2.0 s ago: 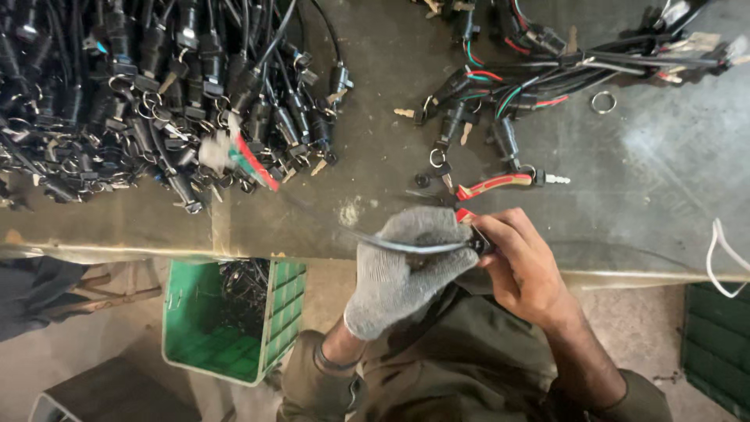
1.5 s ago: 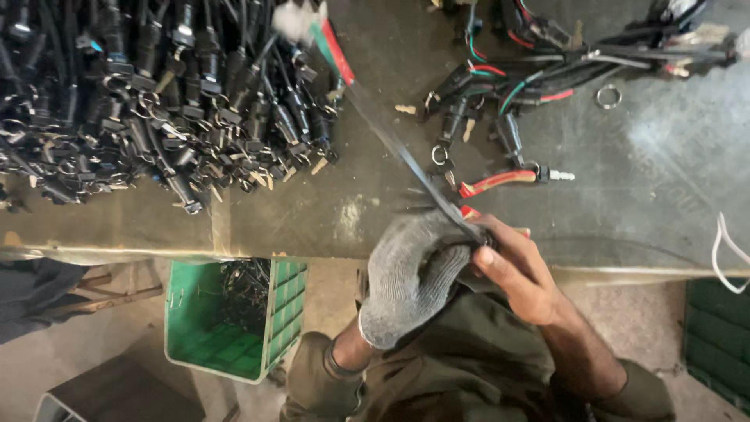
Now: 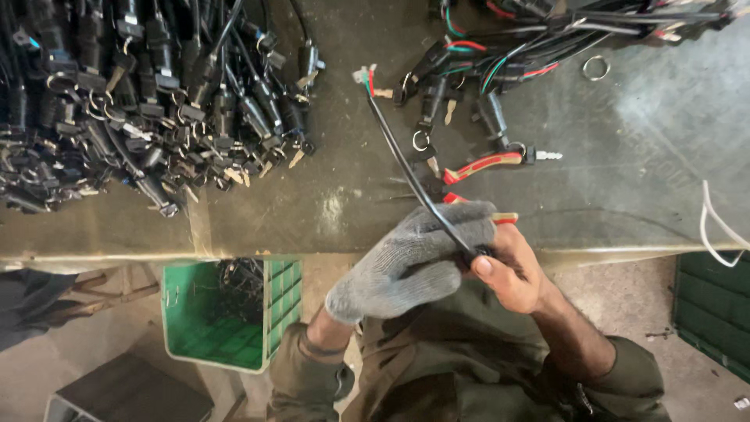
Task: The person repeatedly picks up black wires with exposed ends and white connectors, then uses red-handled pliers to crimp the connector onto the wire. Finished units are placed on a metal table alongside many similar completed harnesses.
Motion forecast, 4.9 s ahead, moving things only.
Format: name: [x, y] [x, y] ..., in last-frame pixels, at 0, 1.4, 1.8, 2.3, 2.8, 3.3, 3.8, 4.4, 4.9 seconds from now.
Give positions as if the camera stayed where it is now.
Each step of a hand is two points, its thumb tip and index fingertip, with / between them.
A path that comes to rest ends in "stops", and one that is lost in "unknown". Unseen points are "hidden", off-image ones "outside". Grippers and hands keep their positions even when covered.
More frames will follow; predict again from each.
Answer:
red-handled pliers: [459, 182] [459, 182] [459, 182] [459, 182] [459, 182] [459, 182] [459, 182] [512, 186] [453, 234]
black key switch with cable: [431, 206] [428, 193] [459, 169] [473, 184] [502, 192] [498, 192] [487, 179] [429, 206] [469, 219]
left hand: [452, 288]/[479, 238] [463, 235]/[470, 223] [453, 250]/[458, 198] [439, 269]/[436, 207] [425, 252]/[421, 208] [426, 250]/[422, 206] [416, 241]/[423, 222] [378, 240]/[401, 208] [405, 265]/[399, 220]
right hand: [477, 263]/[456, 255] [478, 237]/[447, 243] [487, 221]/[468, 199] [481, 226]/[472, 205] [462, 225]/[454, 223] [452, 235]/[445, 214] [454, 236]/[432, 217] [487, 202]/[502, 177] [434, 229]/[451, 217]

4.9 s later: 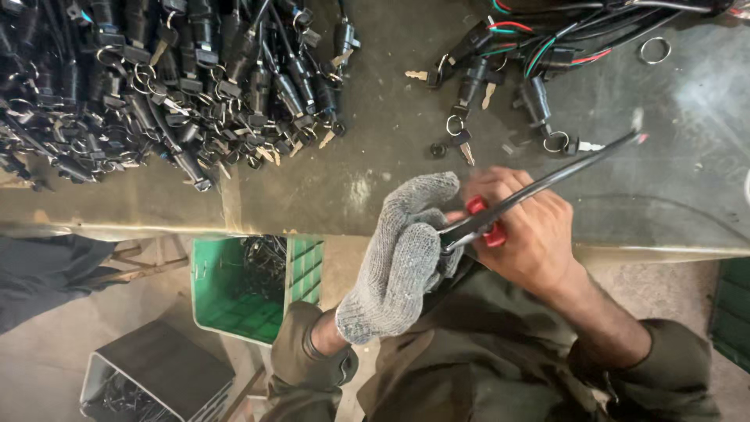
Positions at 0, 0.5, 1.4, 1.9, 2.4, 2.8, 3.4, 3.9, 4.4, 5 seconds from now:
red-handled pliers: [480, 223] [477, 220] [492, 228] [484, 240] [485, 216] [500, 160] stops
black key switch with cable: [498, 209] [482, 205] [484, 190] [508, 229] [501, 180] hidden hidden hidden hidden hidden
black key switch with cable: [531, 68] [531, 68] [531, 68] [531, 68] [531, 68] [540, 57] [577, 116] [564, 168] [450, 235] [495, 275]
left hand: [428, 251]/[425, 206] [464, 270]/[446, 187] [461, 241]/[445, 187] [473, 285]/[486, 210] [470, 228]/[439, 154] [291, 89]/[140, 22] [541, 188]/[529, 123] [510, 258]/[497, 226] [371, 186]/[415, 159] [495, 253]/[497, 215]
right hand: [460, 217]/[479, 206] [470, 223]/[478, 199] [485, 232]/[500, 217] [457, 228]/[478, 210] [483, 212]/[492, 191] [542, 88]/[534, 59] [559, 120]/[565, 122] [578, 192]/[532, 196] [468, 239]/[477, 228] [545, 302]/[520, 227]

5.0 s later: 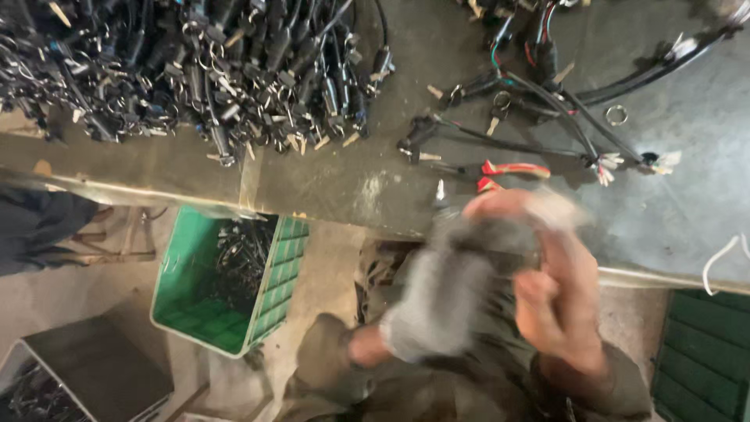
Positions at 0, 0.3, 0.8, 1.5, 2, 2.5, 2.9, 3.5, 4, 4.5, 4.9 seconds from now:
red-handled pliers: [492, 177] [492, 177] [492, 177] [492, 177] [492, 177] [492, 177] [492, 177] [492, 177] [482, 191] [511, 199] [510, 196]
black key switch with cable: [492, 234] [576, 320] [471, 189] [422, 226] [400, 228] [427, 183] [432, 184] [454, 169] [485, 124] [524, 152] [527, 158]
left hand: [482, 249]/[487, 218] [548, 340]/[553, 312] [460, 221]/[484, 210] [459, 243]/[449, 218] [460, 246]/[454, 220] [470, 236]/[468, 192] [477, 238]/[488, 201] [482, 219]/[495, 191] [456, 193]/[468, 171] [492, 226]/[481, 146] [485, 235]/[483, 154]
right hand: [526, 269]/[509, 218] outside/[723, 215] [510, 212]/[468, 207] [493, 237]/[488, 203] [475, 251]/[471, 216] [475, 236]/[465, 234] [468, 238]/[456, 233] [485, 221]/[489, 201] [470, 219]/[492, 188] [495, 221]/[498, 187] [477, 214]/[499, 199]

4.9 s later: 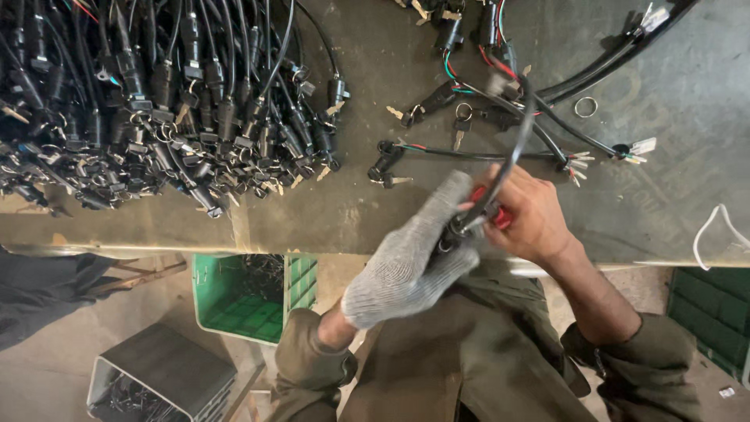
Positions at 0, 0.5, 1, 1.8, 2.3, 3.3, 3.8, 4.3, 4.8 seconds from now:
red-handled pliers: [487, 211] [485, 217] [473, 227] [461, 186] [476, 182] stops
black key switch with cable: [492, 190] [485, 169] [493, 167] [323, 127] [349, 86] stops
black key switch with cable: [461, 86] [461, 86] [461, 86] [461, 86] [473, 129] [457, 205] [522, 261] [463, 197] [411, 197]
left hand: [467, 256]/[453, 181] [456, 234]/[437, 184] [451, 232]/[439, 180] [350, 169]/[311, 121] [439, 138]/[407, 79] [392, 165]/[436, 157] [527, 254]/[530, 228] [442, 198]/[466, 206] [449, 209]/[447, 186]
right hand: [465, 214]/[484, 197] [480, 220]/[493, 207] [452, 233]/[475, 215] [446, 196]/[468, 155] [514, 129]/[502, 127] [457, 212]/[460, 213] [647, 219]/[571, 216] [664, 111]/[629, 76] [485, 208]/[477, 178]

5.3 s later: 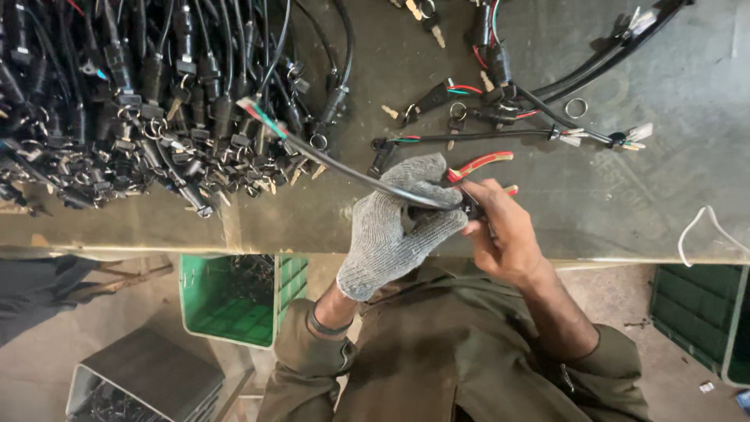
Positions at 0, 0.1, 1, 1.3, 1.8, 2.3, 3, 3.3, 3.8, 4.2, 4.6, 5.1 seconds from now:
red-handled pliers: [464, 179] [464, 179] [464, 179] [464, 179] [464, 179] [520, 177] [488, 202] [480, 206] [484, 211] [473, 215] [486, 225] [484, 172]
black key switch with cable: [387, 188] [382, 185] [409, 156] [384, 233] [398, 140] [470, 161] [479, 170] [458, 158] [484, 158] [487, 160] [498, 191] hidden
left hand: [458, 221]/[444, 192] [461, 217]/[442, 189] [449, 216]/[456, 179] [436, 253]/[443, 232] [426, 190]/[430, 161] [459, 220]/[448, 191] [458, 244]/[440, 168] [457, 227]/[433, 171] [434, 217]/[433, 174] [448, 240]/[442, 177] [451, 252]/[460, 192] [321, 117]/[258, 60]
right hand: [473, 218]/[463, 185] [463, 215]/[461, 185] [449, 201]/[445, 208] [445, 248]/[426, 246] [445, 207]/[461, 168] [504, 185]/[491, 174] [468, 212]/[478, 187] [460, 220]/[467, 196] [462, 216]/[484, 208] [453, 220]/[471, 210] [459, 232]/[462, 207] [429, 161]/[438, 127]

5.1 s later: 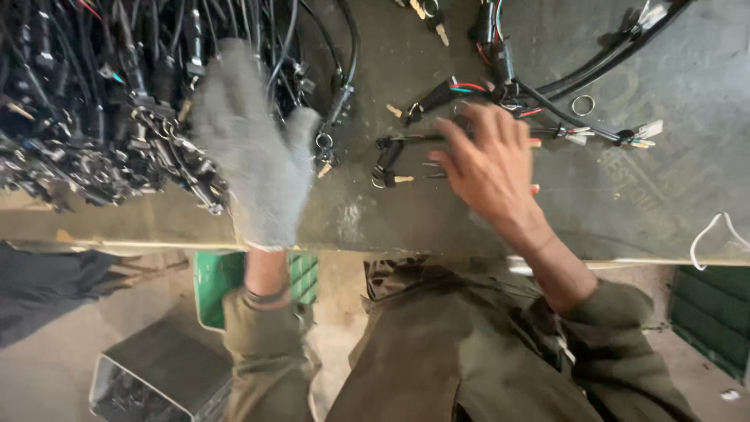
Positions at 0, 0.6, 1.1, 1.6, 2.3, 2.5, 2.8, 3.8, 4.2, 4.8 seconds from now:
black key switch with cable: [436, 138] [476, 214] [474, 206] [428, 226] [540, 257] [454, 200] [409, 161] [381, 205] [388, 176] [426, 148]
left hand: [327, 116]/[265, 61] [437, 217]/[446, 206] [440, 196]/[453, 180] [409, 186]/[423, 157] [511, 279]/[519, 269] [462, 215]/[468, 207] [429, 180]/[434, 153] [449, 210]/[439, 186] [447, 202]/[446, 181] [448, 203]/[443, 169]
right hand: [435, 159]/[443, 125] [465, 226]/[505, 230] [519, 204]/[483, 221] [446, 231]/[449, 221] [714, 233]/[677, 247] [687, 155]/[667, 128] [453, 198]/[469, 155] [462, 209]/[462, 180] [455, 213]/[454, 184] [472, 189]/[462, 193]

